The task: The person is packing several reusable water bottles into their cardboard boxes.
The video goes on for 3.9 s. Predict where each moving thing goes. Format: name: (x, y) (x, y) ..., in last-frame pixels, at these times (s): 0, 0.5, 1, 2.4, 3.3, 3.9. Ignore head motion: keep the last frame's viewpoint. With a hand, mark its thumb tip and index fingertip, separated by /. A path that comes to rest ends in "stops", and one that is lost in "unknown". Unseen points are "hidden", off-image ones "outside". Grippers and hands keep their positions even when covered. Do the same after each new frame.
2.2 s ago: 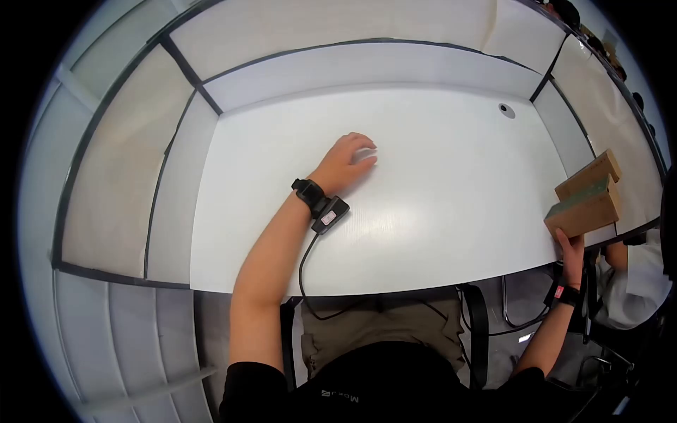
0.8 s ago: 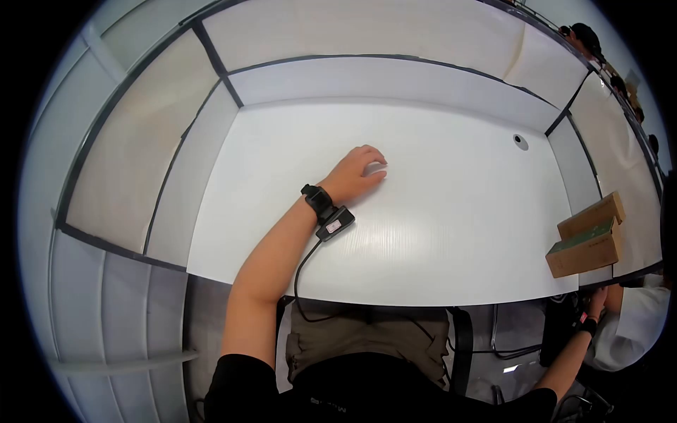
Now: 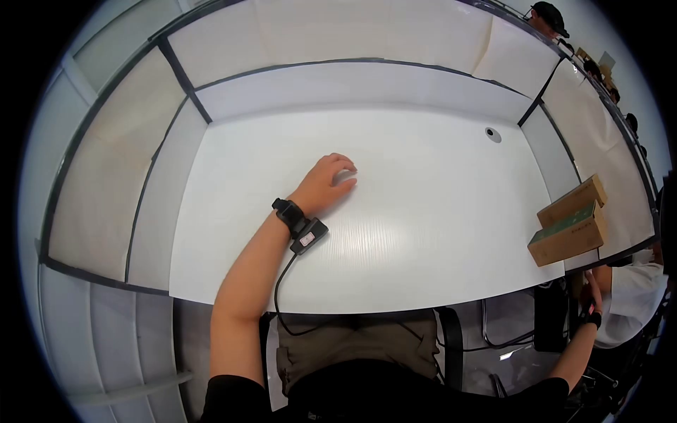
brown and green cardboard bottle box: hidden (569, 317) (571, 289) (354, 160) (353, 164) (363, 173)
beige water bottle with grey lid: hidden (578, 316) (576, 340) (454, 133) (434, 119) (434, 119)
left hand: (352, 183)/(352, 173) (352, 183)/(355, 173) (353, 180)/(356, 170) (349, 158)/(345, 147) (341, 158)/(344, 148) (354, 162)/(353, 153)
right hand: (592, 271)/(584, 273) (566, 347)/(563, 335) (557, 350)/(566, 312) (417, 157)/(422, 141) (452, 154)/(464, 140) (403, 176)/(397, 156)

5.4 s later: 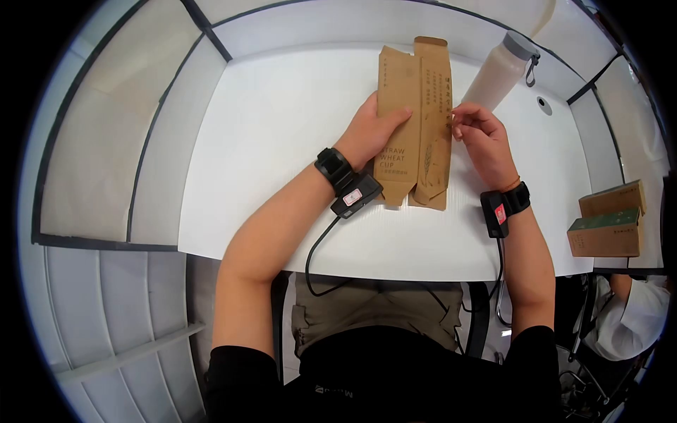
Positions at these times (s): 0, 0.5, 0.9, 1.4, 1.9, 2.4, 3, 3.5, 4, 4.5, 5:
brown and green cardboard bottle box: (415, 124) (415, 124) (416, 123) (415, 122) (414, 122) (414, 121) (409, 115) (411, 112) (424, 102) (420, 93) (420, 97)
right hand: (463, 130)/(452, 114) (458, 142)/(447, 125) (461, 123)/(453, 115) (465, 119)/(458, 113) (464, 115)/(455, 113) (466, 115)/(459, 111) (465, 116)/(460, 111) (436, 125)/(428, 118) (454, 111)/(452, 94) (436, 134)/(442, 92) (437, 126)/(430, 110)

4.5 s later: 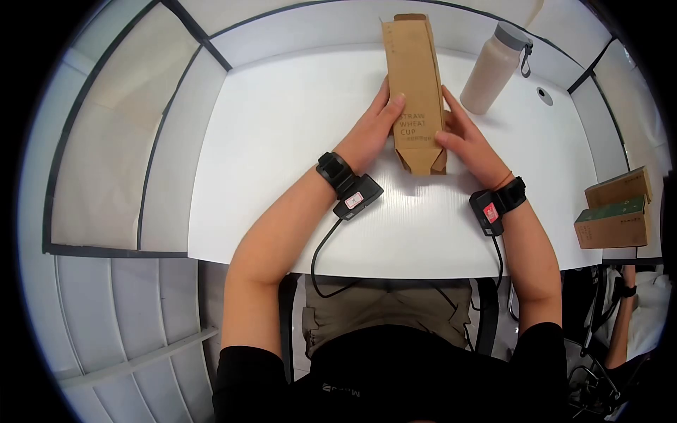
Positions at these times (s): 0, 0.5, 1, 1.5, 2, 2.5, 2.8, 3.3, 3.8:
brown and green cardboard bottle box: (415, 93) (416, 97) (396, 91) (383, 84) (359, 84) (340, 82) (333, 85) (328, 82) (324, 81)
beige water bottle with grey lid: (493, 69) (493, 69) (493, 69) (493, 69) (493, 69) (478, 107) (428, 108) (437, 102) (431, 114)
left hand: (405, 95)/(397, 76) (411, 114)/(381, 82) (385, 88)/(358, 85) (398, 90)/(392, 86) (337, 69)/(365, 70) (321, 73)/(349, 68) (311, 76)/(338, 71) stops
right hand: (433, 133)/(438, 90) (433, 125)/(427, 109) (426, 139)/(425, 103) (439, 134)/(424, 100) (479, 97)/(508, 84) (455, 131)/(466, 95) (462, 130)/(461, 94) (467, 127)/(467, 89) (466, 138)/(462, 95)

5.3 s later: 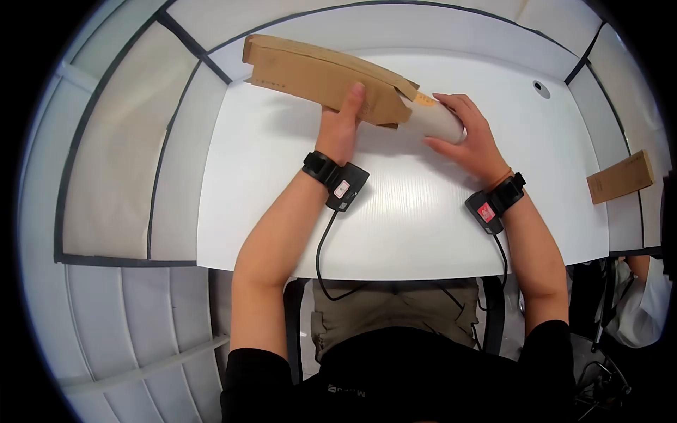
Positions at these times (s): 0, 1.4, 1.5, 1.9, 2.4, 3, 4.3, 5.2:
brown and green cardboard bottle box: (329, 79) (402, 88) (404, 87) (404, 85) (403, 83) (408, 82) (411, 81) (406, 73)
left hand: (357, 84)/(354, 76) (407, 118)/(384, 77) (412, 122)/(386, 77) (412, 127)/(388, 81) (402, 124)/(381, 89) (403, 132)/(390, 83) (413, 123)/(386, 93) (413, 130)/(391, 95)
right hand: (431, 139)/(435, 98) (429, 129)/(424, 96) (429, 127)/(428, 92) (430, 132)/(423, 91) (436, 139)/(419, 93) (435, 142)/(417, 94) (443, 122)/(421, 96) (433, 117)/(435, 84)

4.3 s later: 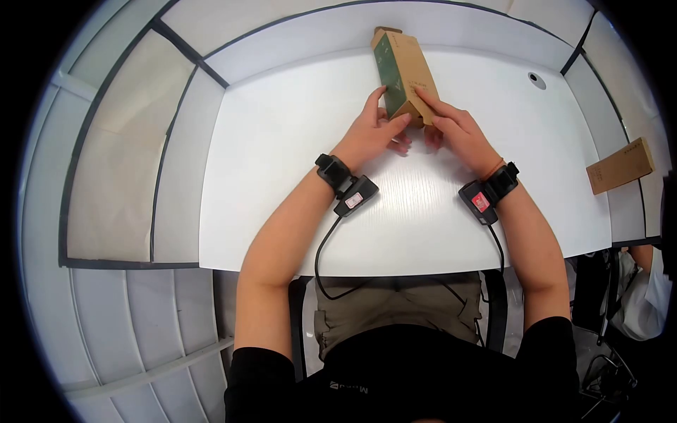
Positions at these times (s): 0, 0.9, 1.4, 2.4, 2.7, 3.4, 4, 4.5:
brown and green cardboard bottle box: (404, 77) (399, 70) (395, 68) (396, 74) (397, 74) (425, 60) (420, 70) (418, 69)
beige water bottle with grey lid: hidden hidden hidden hidden hidden outside (417, 40) (416, 41)
left hand: (408, 119)/(381, 91) (409, 126)/(385, 92) (407, 94)/(379, 92) (403, 91)/(412, 117) (403, 92)/(412, 117) (422, 132)/(394, 87) (419, 107)/(364, 41) (427, 55)/outside
right hand: (438, 117)/(415, 92) (428, 113)/(429, 79) (421, 112)/(418, 84) (426, 108)/(418, 81) (425, 108)/(422, 81) (424, 111)/(430, 73) (440, 99)/(463, 47) (433, 8)/(412, 13)

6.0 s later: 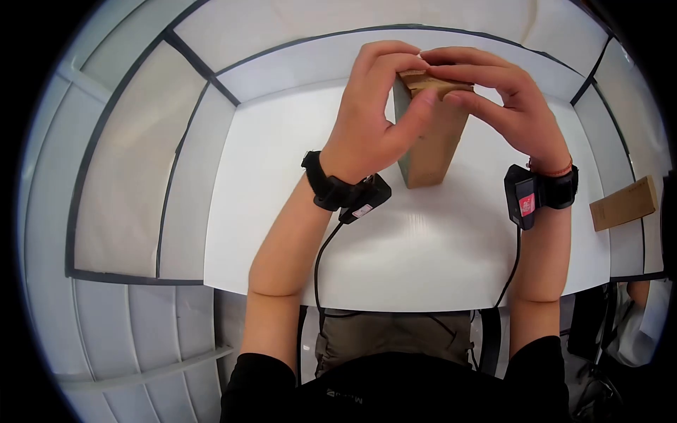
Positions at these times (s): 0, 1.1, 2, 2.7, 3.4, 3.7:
brown and green cardboard bottle box: (432, 129) (445, 134) (448, 121) (440, 122) (443, 126) (439, 117)
left hand: (424, 94)/(427, 66) (426, 98)/(430, 84) (424, 96)/(427, 80) (432, 95)/(432, 81) (445, 128)/(446, 86) (439, 113)/(419, 89)
right hand: (452, 93)/(433, 74) (456, 96)/(439, 85) (464, 101)/(443, 81) (465, 97)/(443, 79) (465, 93)/(446, 84) (459, 91)/(442, 79)

